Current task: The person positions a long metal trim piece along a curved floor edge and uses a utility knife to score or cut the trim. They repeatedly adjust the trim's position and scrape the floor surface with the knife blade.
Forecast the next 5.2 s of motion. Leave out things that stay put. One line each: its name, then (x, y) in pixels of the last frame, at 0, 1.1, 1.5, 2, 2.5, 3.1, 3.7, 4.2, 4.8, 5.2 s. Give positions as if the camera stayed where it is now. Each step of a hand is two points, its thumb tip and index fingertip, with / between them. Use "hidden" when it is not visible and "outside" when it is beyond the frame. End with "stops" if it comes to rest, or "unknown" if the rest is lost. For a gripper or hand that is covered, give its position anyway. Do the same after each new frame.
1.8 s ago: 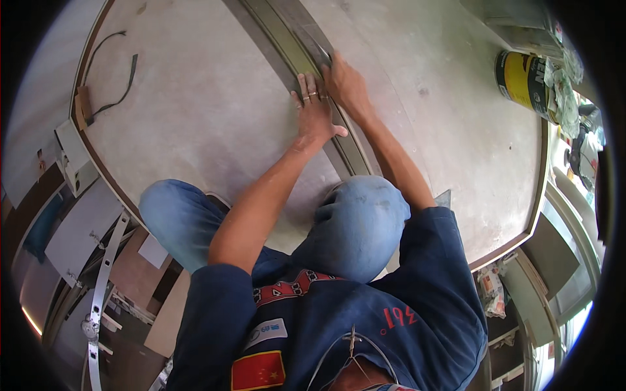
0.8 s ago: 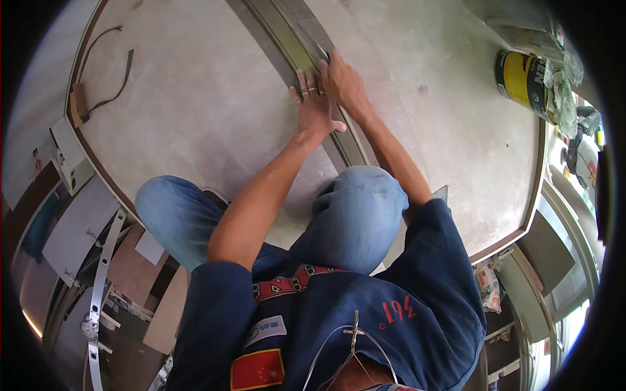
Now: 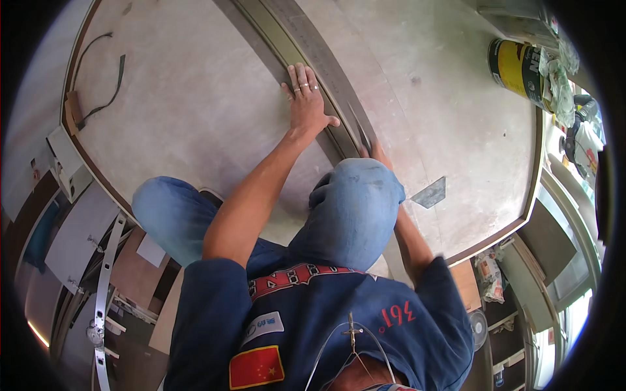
knife with dark green handle: (364, 138) (335, 74) (299, 37) (358, 117) (323, 69) (307, 35) (307, 35) (306, 36) (422, 105) (423, 106)
right hand: (363, 150)/(369, 144) (334, 86)/(345, 82) (305, 53)/(315, 49) (357, 129)/(364, 124) (330, 91)/(338, 79) (310, 50)/(321, 45) (374, 176)/(382, 165) (310, 52)/(320, 46) (417, 119)/(427, 116) (309, 36)/(322, 24)

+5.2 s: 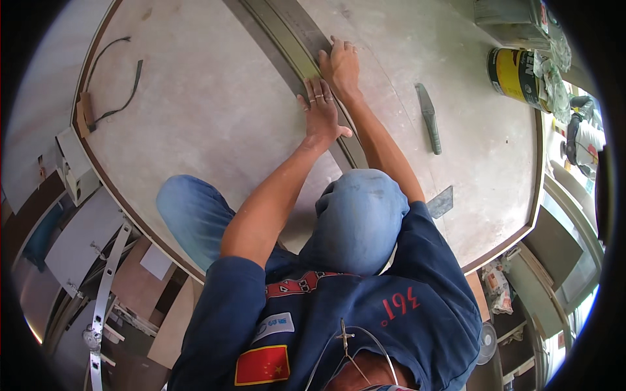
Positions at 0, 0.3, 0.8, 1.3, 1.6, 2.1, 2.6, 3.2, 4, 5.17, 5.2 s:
knife with dark green handle: (428, 118) (428, 118) (428, 118) (428, 118) (428, 118) (415, 107) (316, 56) (373, 140) (365, 143) (334, 68) (324, 56)
left hand: (350, 132)/(321, 82) (350, 133)/(319, 83) (350, 134)/(320, 83) (335, 112)/(311, 69) (319, 87)/(296, 43) (317, 87)/(294, 43) (313, 87)/(296, 44) (320, 87)/(296, 44) stops
right hand: (323, 51)/(334, 40) (315, 50)/(328, 45) (323, 48)/(334, 39) (347, 141)/(349, 139) (346, 143)/(348, 138) (411, 122)/(421, 114) (320, 67)/(327, 62) (369, 146)/(375, 138) (370, 158)/(375, 150) (339, 90)/(348, 84) (329, 75)/(338, 70)

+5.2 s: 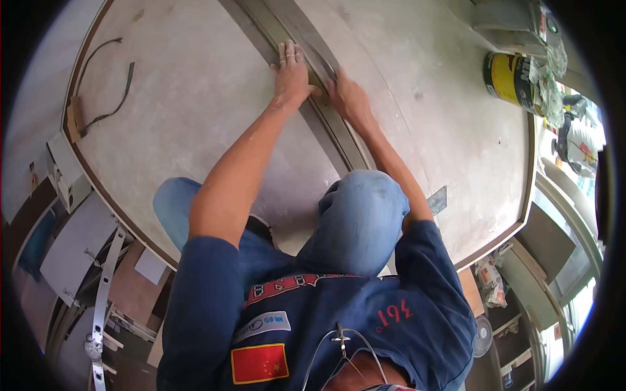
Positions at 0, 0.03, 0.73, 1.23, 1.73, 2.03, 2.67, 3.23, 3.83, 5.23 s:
knife with dark green handle: (330, 71) (320, 59) (399, 161) (409, 107) (409, 107) (409, 107) (411, 105) (306, 47) (356, 139) (313, 49)
right hand: (335, 94)/(344, 88) (324, 79)/(334, 73) (397, 170)/(403, 169) (343, 66)/(350, 53) (317, 52)/(325, 53) (318, 52)/(324, 54) (406, 117)/(421, 111) (310, 56)/(319, 58) (356, 148)/(365, 146) (316, 62)/(327, 63)

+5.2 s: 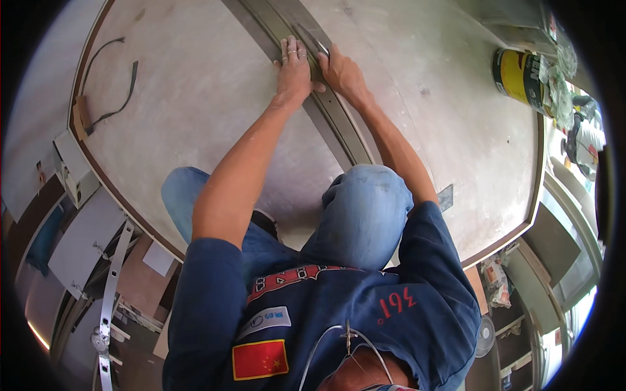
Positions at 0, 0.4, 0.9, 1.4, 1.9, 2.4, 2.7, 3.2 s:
knife with dark green handle: (319, 45) (349, 105) (419, 86) stops
long metal trim straightedge: (326, 101) (325, 102) (328, 102) (324, 99) (327, 99) (314, 86) (331, 122) (334, 136)
left hand: (321, 86)/(299, 43) (321, 85)/(300, 42) (323, 85)/(299, 42) (320, 86)/(297, 42) (323, 88)/(300, 41) (318, 88)/(291, 41) (306, 80)/(282, 41) (282, 55)/(277, 26)
right hand: (321, 58)/(333, 58) (352, 120)/(362, 116) (417, 95)/(429, 92) (332, 58)/(340, 54) (343, 61)/(349, 56) (360, 102)/(366, 100) (366, 142)/(377, 131) (351, 173)/(366, 163)

